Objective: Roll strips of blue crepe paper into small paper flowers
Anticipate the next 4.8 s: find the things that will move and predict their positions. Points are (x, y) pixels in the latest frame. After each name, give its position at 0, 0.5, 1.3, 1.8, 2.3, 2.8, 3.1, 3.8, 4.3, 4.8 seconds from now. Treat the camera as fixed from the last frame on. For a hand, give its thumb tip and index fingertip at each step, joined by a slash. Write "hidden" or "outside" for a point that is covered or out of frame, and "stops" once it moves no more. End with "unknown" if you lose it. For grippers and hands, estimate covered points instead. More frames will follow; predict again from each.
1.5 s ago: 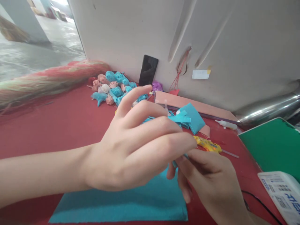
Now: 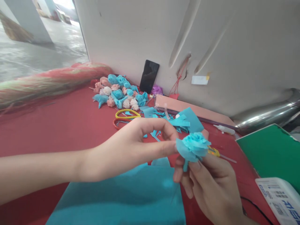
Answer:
blue crepe paper flower on wire stem: (194, 147) (197, 151) (190, 152) (190, 154) (173, 162) (158, 173) (159, 166) (156, 163) (162, 161) (161, 173)
left hand: (186, 145)/(173, 155) (182, 152)/(171, 174) (191, 163)/(186, 168) (184, 169)/(185, 164) (171, 175)/(173, 164) (157, 175)/(174, 181) (158, 170)/(174, 175) (158, 164)/(170, 169) (171, 146)/(174, 160) (171, 159)/(164, 168)
right hand: (188, 157)/(177, 166) (187, 160)/(175, 176) (180, 160)/(167, 179) (178, 164)/(171, 191) (181, 170)/(171, 175) (171, 178)/(166, 176) (194, 164)/(173, 169) (182, 174)/(168, 167) (185, 168)/(169, 159) (182, 170)/(163, 160)

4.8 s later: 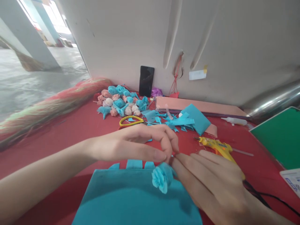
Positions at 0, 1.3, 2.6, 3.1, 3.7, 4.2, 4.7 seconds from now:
blue crepe paper flower on wire stem: (163, 176) (184, 142) (180, 156) (177, 155) (182, 160) (182, 157) (186, 176)
left hand: (170, 162)/(164, 171) (180, 145)/(172, 164) (171, 159)/(172, 155) (158, 156)/(171, 168) (182, 177)/(188, 141) (176, 164)/(175, 163) (179, 164)/(175, 170)
right hand: (183, 171)/(166, 163) (182, 150)/(181, 177) (182, 164)/(181, 192) (179, 163)/(182, 190) (188, 164)/(170, 166) (179, 167)/(178, 184) (181, 170)/(165, 160)

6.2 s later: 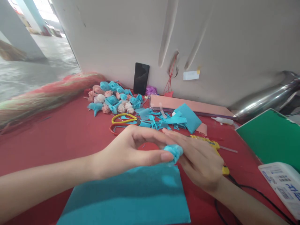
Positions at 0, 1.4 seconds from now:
left hand: (173, 160)/(183, 151) (169, 140)/(179, 160)
right hand: (179, 148)/(166, 139) (174, 153)/(164, 160)

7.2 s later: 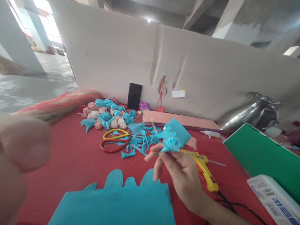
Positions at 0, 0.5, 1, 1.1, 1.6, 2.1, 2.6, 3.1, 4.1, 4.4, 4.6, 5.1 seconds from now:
blue crepe paper flower on wire stem: (171, 144) (172, 145) (173, 146) (173, 147) (163, 147) (162, 151) (164, 155) (171, 174) (163, 151) (160, 151) (160, 153) (167, 140)
right hand: (161, 152)/(148, 159) (162, 151)/(151, 158) (161, 151)/(153, 167) (161, 152)/(155, 173) (156, 157)/(143, 172) (155, 163)/(143, 182) (156, 167)/(142, 187) (158, 174)/(143, 200) (153, 164)/(136, 174) (151, 161)/(136, 173) (152, 162)/(141, 183) (160, 149)/(150, 162)

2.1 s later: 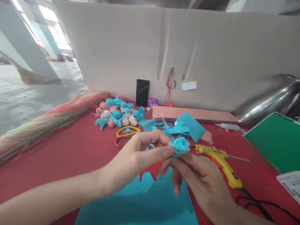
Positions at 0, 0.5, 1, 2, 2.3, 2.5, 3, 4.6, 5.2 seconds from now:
blue crepe paper flower on wire stem: (180, 146) (183, 149) (193, 169) (182, 146) (178, 146) (178, 147) (184, 134) (185, 128) (185, 127)
left hand: (177, 146)/(170, 159) (176, 148)/(172, 158) (183, 172)/(179, 175) (180, 157)/(182, 174) (178, 153)/(175, 166) (179, 154)/(172, 164) (167, 139)/(167, 147) unknown
right hand: (174, 158)/(162, 178) (175, 163)/(163, 182) (179, 170)/(164, 195) (172, 159)/(156, 170) (170, 157)/(156, 168) (171, 157)/(162, 178) (177, 144)/(168, 157) (180, 134)/(173, 146) (181, 133)/(176, 144)

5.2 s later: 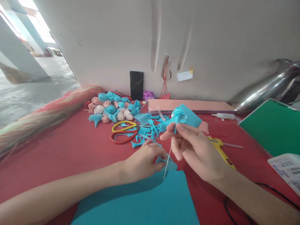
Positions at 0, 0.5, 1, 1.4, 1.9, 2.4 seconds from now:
blue crepe paper flower on wire stem: (179, 116) (179, 117) (180, 115) (187, 109) (187, 110) (182, 112)
blue crepe paper petal: (167, 164) (168, 164) (160, 143) (149, 116) (151, 121) hidden
right hand: (174, 123)/(169, 135) (172, 124)/(169, 134) (176, 123)/(171, 134) (180, 120)/(175, 132) (180, 118)/(175, 129) (179, 121)/(175, 132)

